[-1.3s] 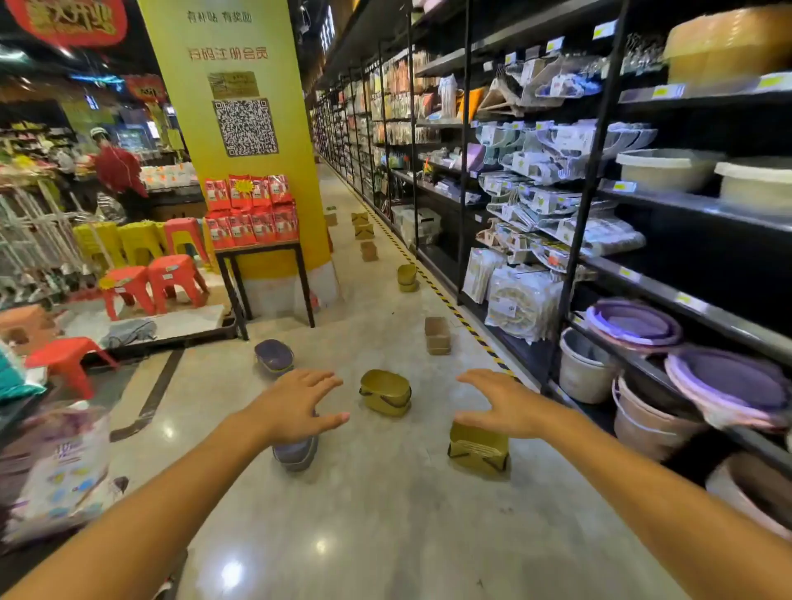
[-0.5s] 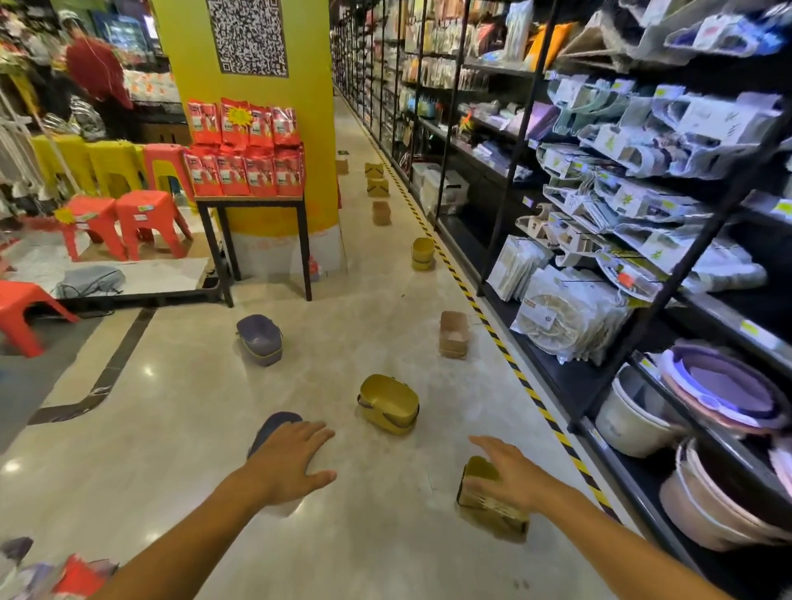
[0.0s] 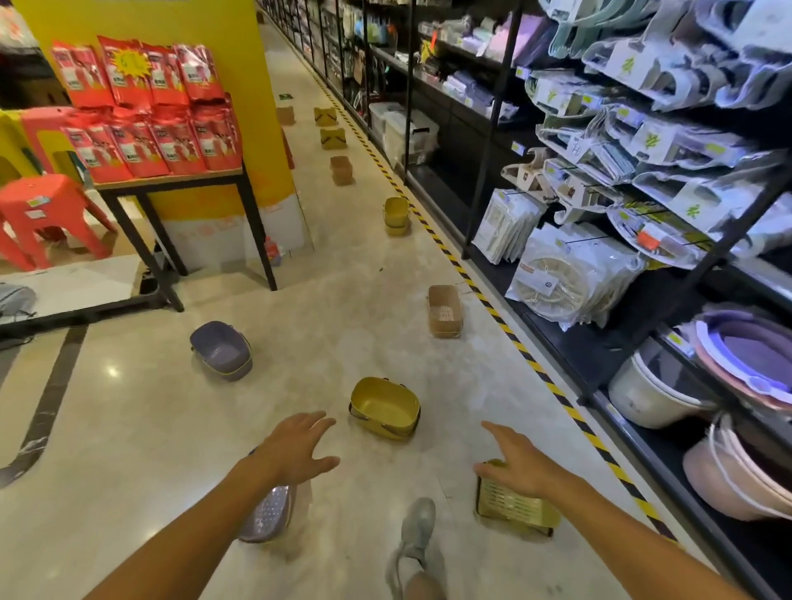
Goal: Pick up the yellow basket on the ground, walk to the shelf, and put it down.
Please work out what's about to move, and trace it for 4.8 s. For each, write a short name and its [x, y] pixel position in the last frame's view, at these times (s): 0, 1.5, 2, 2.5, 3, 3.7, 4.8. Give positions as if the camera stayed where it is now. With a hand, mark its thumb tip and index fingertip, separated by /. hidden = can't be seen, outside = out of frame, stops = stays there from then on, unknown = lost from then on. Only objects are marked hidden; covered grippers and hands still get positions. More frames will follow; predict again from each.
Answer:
yellow oval plastic basket: [385, 408] [385, 408] [384, 390] [373, 292] [339, 217] [363, 157] [359, 96]
left hand: [339, 455]/[333, 413] [353, 415]/[352, 388] [356, 398]/[352, 374] [337, 309]/[328, 289] [306, 237]/[286, 202] [336, 166]/[324, 138] [341, 98]/[335, 83]
right hand: [472, 464]/[485, 419] [396, 432]/[419, 409] [394, 411]/[414, 389] [392, 307]/[406, 274] [361, 235]/[383, 201] [380, 177]/[401, 155] [368, 107]/[385, 98]

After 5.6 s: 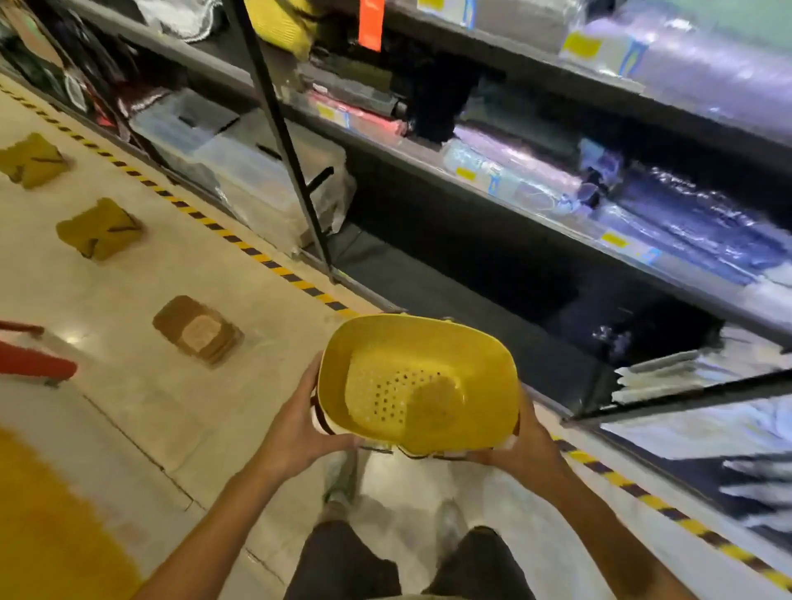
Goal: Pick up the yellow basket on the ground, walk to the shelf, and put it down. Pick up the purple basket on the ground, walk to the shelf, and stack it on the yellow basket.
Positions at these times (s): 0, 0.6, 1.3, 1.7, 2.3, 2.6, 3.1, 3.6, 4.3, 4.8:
yellow oval plastic basket: [418, 384] [427, 386] [416, 408] [417, 410] [430, 390] [430, 390] [430, 390] [430, 390] hidden hidden
left hand: [368, 439]/[330, 347] [385, 379]/[400, 330] [393, 399]/[402, 368] [391, 404]/[395, 371] [387, 390]/[396, 351] [393, 380]/[412, 346] [414, 398]/[446, 370] outside outside unknown
right hand: [459, 445]/[485, 391] [421, 425]/[470, 411] [413, 430]/[446, 421] [413, 425]/[449, 417] [427, 420]/[455, 397] [442, 428]/[470, 413] [447, 512]/[486, 503] outside outside unknown

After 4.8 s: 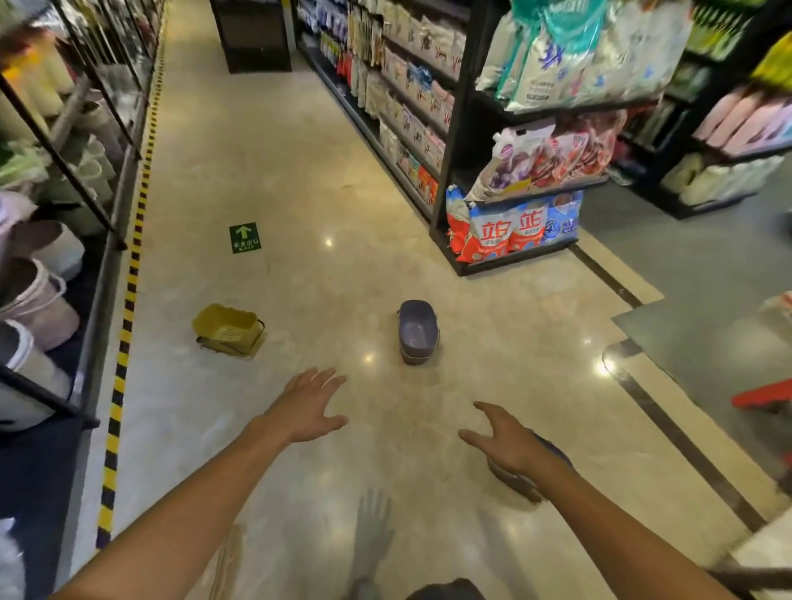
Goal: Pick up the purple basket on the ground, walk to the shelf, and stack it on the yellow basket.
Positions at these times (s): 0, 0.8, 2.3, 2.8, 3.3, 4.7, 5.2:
purple oval plastic basket: [417, 330] [417, 330] [417, 330] [420, 326] [461, 250] [447, 328] [470, 483]
left hand: [349, 416]/[344, 372] [375, 232]/[379, 217] [396, 299]/[415, 296] unknown
right hand: [461, 432]/[476, 403] [446, 259]/[465, 257] [400, 332]/[427, 349] [406, 334]/[434, 340] [442, 258]/[476, 265] [391, 298]/[376, 344] [408, 409]/[358, 493]

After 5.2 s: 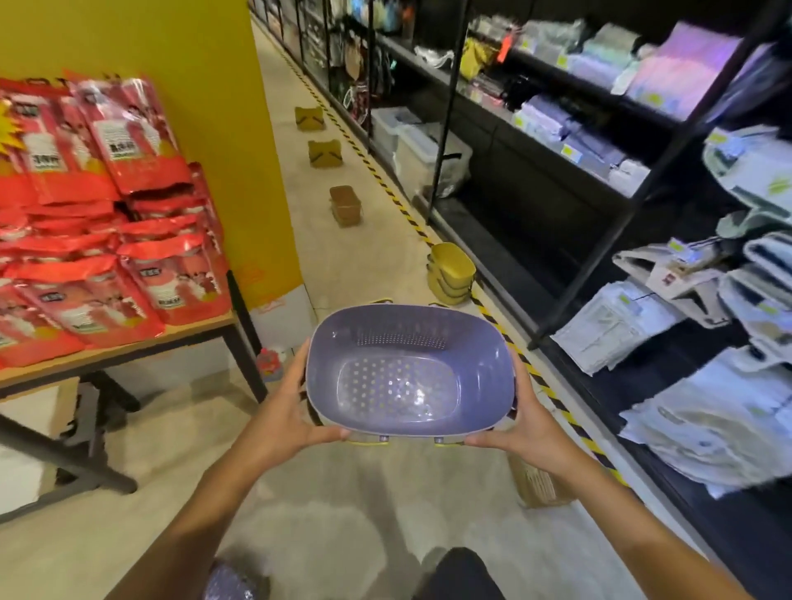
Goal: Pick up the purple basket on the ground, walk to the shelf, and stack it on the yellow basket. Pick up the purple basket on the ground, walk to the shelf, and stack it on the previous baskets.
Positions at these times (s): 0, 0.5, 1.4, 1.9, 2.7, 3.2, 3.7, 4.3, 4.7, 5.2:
purple oval plastic basket: [410, 371] [450, 235] [441, 157] [451, 149] [464, 224] [458, 251] [454, 254] [454, 254] [454, 254] hidden
left hand: [354, 433]/[316, 334] [414, 263]/[390, 208] [411, 160]/[407, 132] [429, 140]/[434, 122] [443, 209]/[457, 201] [438, 240]/[453, 233] [439, 220]/[451, 217] [457, 161]/[472, 165] [498, 176]/[518, 183] [522, 228]/[543, 247]
right hand: [467, 442]/[502, 346] [484, 274]/[512, 224] [453, 179]/[481, 159] [456, 168]/[482, 155] [457, 235]/[483, 238] [451, 253]/[473, 259] [456, 243]/[468, 243] [467, 178]/[480, 187] [491, 191]/[502, 208] [475, 245]/[474, 273]

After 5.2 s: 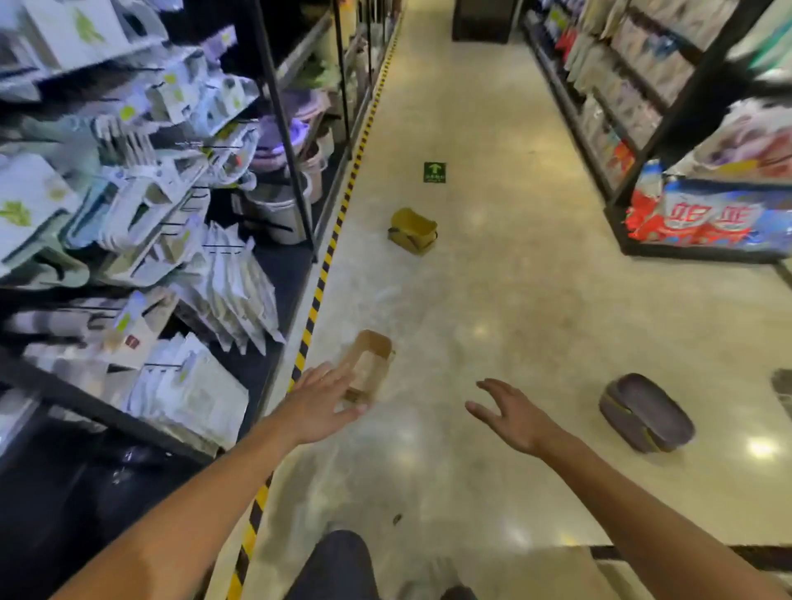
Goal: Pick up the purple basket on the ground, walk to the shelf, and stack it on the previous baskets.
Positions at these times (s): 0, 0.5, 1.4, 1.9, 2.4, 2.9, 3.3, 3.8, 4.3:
purple oval plastic basket: [647, 413] [647, 413] [647, 413] [647, 413] [647, 413] [647, 413] [645, 415] [660, 403] [755, 324]
left hand: [364, 403]/[356, 366] [445, 286]/[448, 265] [660, 275]/[668, 264] [704, 286]/[707, 281] [679, 334]/[676, 325] [625, 393]/[628, 376] [623, 399]/[631, 375] [637, 382]/[648, 362] [728, 296]/[746, 273]
right hand: [469, 403]/[478, 383] [521, 328]/[542, 327] [724, 341]/[754, 355] [772, 350]/outside [731, 389]/[756, 401] [670, 439]/[700, 446] [660, 443]/[689, 442] [673, 430]/[703, 429] [768, 345]/outside

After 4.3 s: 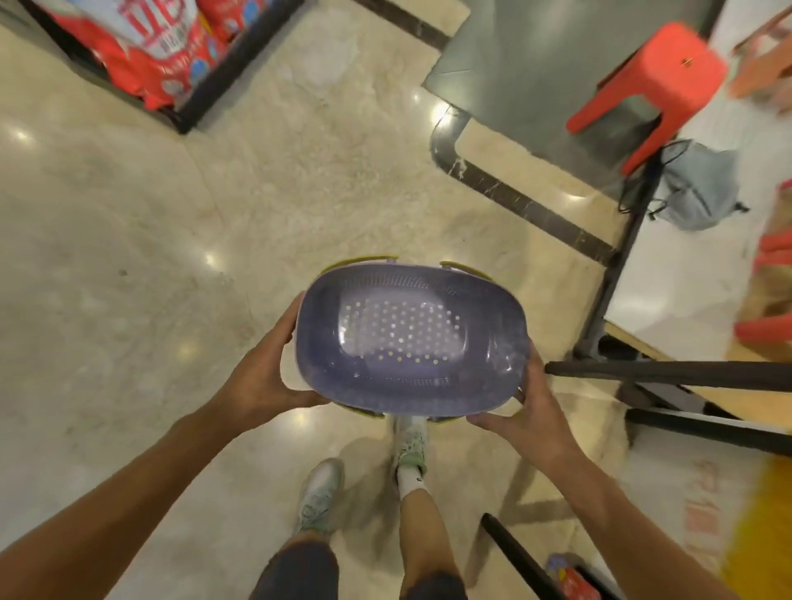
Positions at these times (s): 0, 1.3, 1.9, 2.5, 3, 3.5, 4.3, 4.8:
purple oval plastic basket: [412, 339] hidden hidden hidden hidden hidden outside outside

